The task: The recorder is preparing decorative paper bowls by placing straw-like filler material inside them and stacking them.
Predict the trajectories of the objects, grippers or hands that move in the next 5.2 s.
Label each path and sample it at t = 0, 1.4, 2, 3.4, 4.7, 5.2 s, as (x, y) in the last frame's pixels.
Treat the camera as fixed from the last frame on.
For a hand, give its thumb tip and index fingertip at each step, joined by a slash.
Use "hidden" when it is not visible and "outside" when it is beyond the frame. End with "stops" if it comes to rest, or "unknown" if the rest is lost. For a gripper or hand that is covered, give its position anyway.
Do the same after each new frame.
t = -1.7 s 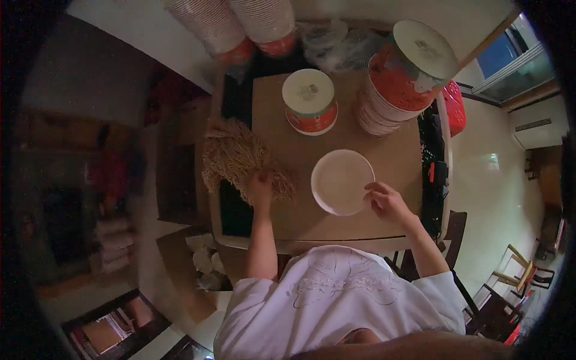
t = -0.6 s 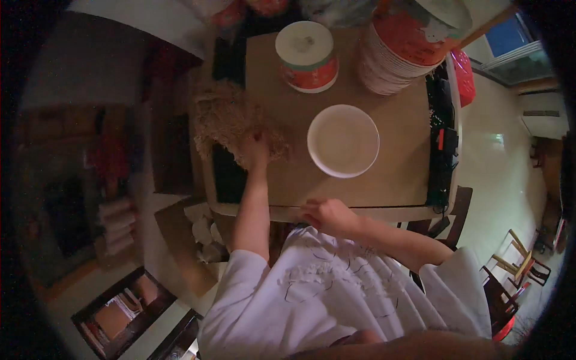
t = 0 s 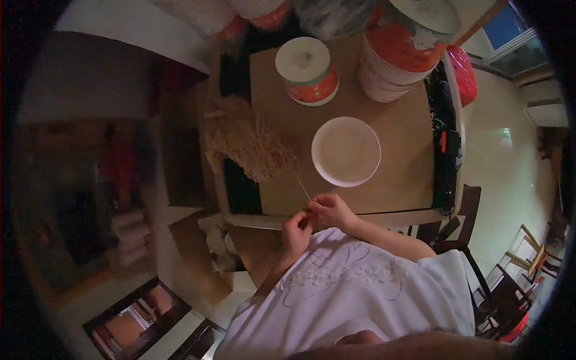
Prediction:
orange paper bucket with white interior: (346, 152) (350, 178) (348, 181) (367, 176) (367, 191) (365, 192)
single tan twine cord: (304, 191) (341, 161) (324, 166) (332, 174) (354, 153) (350, 152)
left hand: (310, 219)/(309, 218) (324, 160)/(326, 150) (312, 168)/(317, 159) (331, 160)/(333, 159) (351, 158)/(351, 159) (351, 157)/(349, 158)
right hand: (310, 205)/(309, 210) (344, 163)/(340, 164) (331, 172)/(327, 168) (341, 200)/(340, 195) (357, 144)/(357, 142) (356, 152)/(360, 152)

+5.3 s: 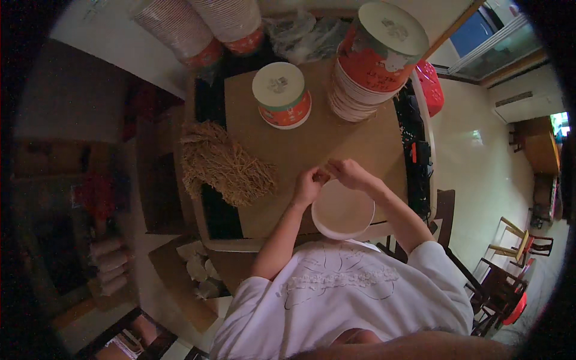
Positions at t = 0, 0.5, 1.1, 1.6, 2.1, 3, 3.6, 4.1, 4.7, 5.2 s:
orange paper bucket with white interior: (343, 208) (339, 215) (336, 218) (339, 216) (339, 218) (344, 217) stops
single tan twine cord: (325, 171) (321, 182) (323, 187) (319, 185) (318, 187) (317, 186) (316, 189) (312, 192) (313, 189) (306, 199)
left hand: (327, 176)/(325, 177) (317, 190)/(315, 187) (321, 187)/(319, 187) (313, 182)/(315, 185) (312, 187)/(314, 185) (310, 188)/(314, 186) (310, 191)/(312, 187) (305, 193)/(306, 191) (308, 191)/(311, 186) (305, 184)/(307, 180)
right hand: (330, 172)/(335, 172) (327, 181)/(329, 178) (329, 184)/(328, 183) (325, 187)/(327, 184) (325, 190)/(323, 185) (322, 188)/(324, 186) (322, 193)/(324, 192) (325, 193)/(328, 193) (321, 190)/(322, 190) (321, 186)/(322, 186)

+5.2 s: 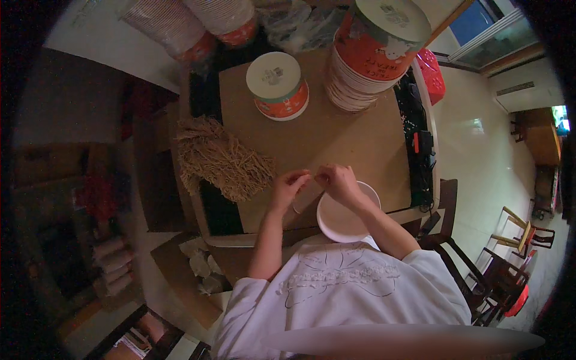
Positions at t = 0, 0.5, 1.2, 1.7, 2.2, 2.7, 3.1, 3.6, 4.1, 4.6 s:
single tan twine cord: (306, 193) (322, 171) (330, 171) (333, 179) (334, 180) (332, 180) (329, 178) (334, 182) (334, 184) (328, 183)
left hand: (304, 177)/(306, 173) (314, 168)/(314, 165) (320, 167)/(320, 166) (327, 177)/(327, 173) (331, 185)/(331, 181) (332, 183)/(330, 180) (329, 177)/(329, 175) (329, 182)/(327, 180) stops
right hand: (321, 179)/(322, 179) (329, 170)/(328, 171) (333, 174)/(332, 178) (337, 182)/(338, 186) (339, 177)/(336, 181) (338, 178)/(335, 180) (333, 177)/(336, 182) (340, 186)/(340, 185) stops

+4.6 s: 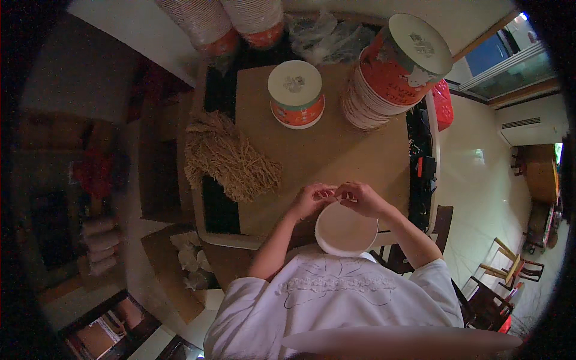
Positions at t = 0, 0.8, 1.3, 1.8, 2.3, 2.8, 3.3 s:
orange paper bucket with white interior: (347, 227) (347, 227) (347, 229) (323, 218) (309, 226) stops
single tan twine cord: (331, 195) (339, 198) (339, 201) (352, 197) (346, 227) (340, 218) (358, 205)
left hand: (334, 198)/(334, 193) (332, 195)/(331, 193) (332, 196)/(330, 193) (344, 187)/(346, 183) (346, 231)/(340, 227) (336, 234)/(330, 232) (345, 249)/(340, 246)
right hand: (343, 201)/(340, 197) (344, 203)/(342, 200) (345, 202)/(343, 199) (356, 208)/(358, 207) (356, 208)/(349, 213) (340, 222)/(334, 227) (383, 174)/(375, 175)

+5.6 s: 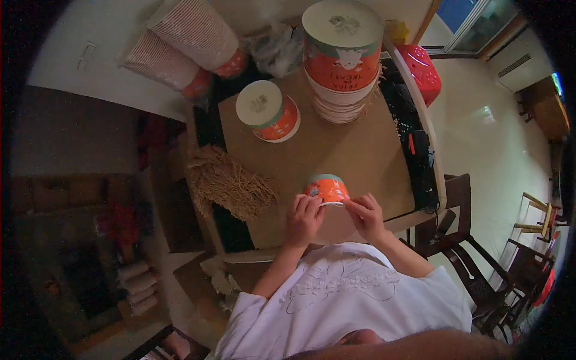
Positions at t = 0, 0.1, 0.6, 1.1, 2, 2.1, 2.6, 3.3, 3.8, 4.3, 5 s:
orange paper bucket with white interior: (330, 209) (331, 210) (338, 215) (333, 200) (336, 213) (336, 214) (336, 214) (336, 214) (336, 214) (336, 213) (342, 213)
single tan twine cord: (337, 202) (338, 202) (333, 202) (333, 213) (324, 199) (323, 199) (319, 206) (318, 207) (319, 207) (319, 200) (318, 205)
left hand: (321, 207)/(320, 201) (322, 207)/(321, 200) (326, 207)/(324, 202) (330, 214)/(327, 211) (306, 195)/(306, 191) (305, 196)/(304, 193) (315, 206)/(313, 209) (314, 204)/(314, 210) (314, 207)/(313, 208) (309, 190)/(313, 184) (308, 203)/(313, 196)
right hand: (353, 212)/(346, 202) (353, 210)/(347, 201) (354, 206)/(348, 199) (352, 215)/(345, 208) (327, 206)/(321, 210) (326, 206)/(320, 210) (321, 211)/(321, 209) (323, 209)/(322, 209) (323, 208)/(324, 208) (323, 195)/(320, 196) (323, 201)/(320, 200)

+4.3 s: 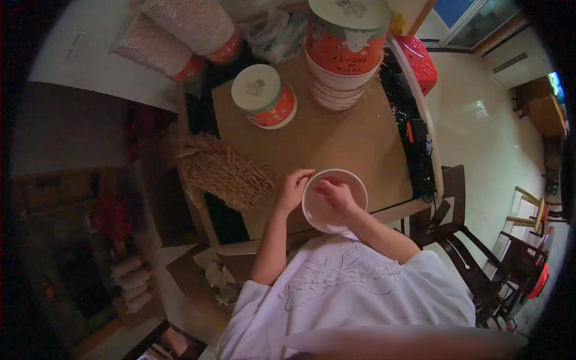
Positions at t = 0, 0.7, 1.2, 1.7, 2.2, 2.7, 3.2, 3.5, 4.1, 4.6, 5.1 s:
orange paper bucket with white interior: (335, 201) (341, 201) (341, 200) (346, 200) (355, 197) (344, 206) (339, 210) stops
single tan twine cord: (317, 187) (315, 193) (315, 193) (317, 192) (321, 181) (324, 172) (324, 175) (325, 175) (324, 182) stops
left hand: (306, 177)/(310, 171) (305, 190)/(310, 184) (305, 192)/(310, 184) (310, 190)/(312, 187) (316, 179)/(320, 179) (320, 167)/(322, 164) (320, 182)/(319, 180) (325, 184)/(325, 179) (321, 178)/(324, 178) stops
right hand: (321, 182)/(318, 184) (321, 188)/(317, 187) (319, 190)/(317, 190) (321, 190)/(320, 191) (309, 210)/(305, 204) (323, 172)/(328, 169) (325, 171)/(325, 172) (328, 170)/(329, 173) (329, 177)/(330, 178) stops

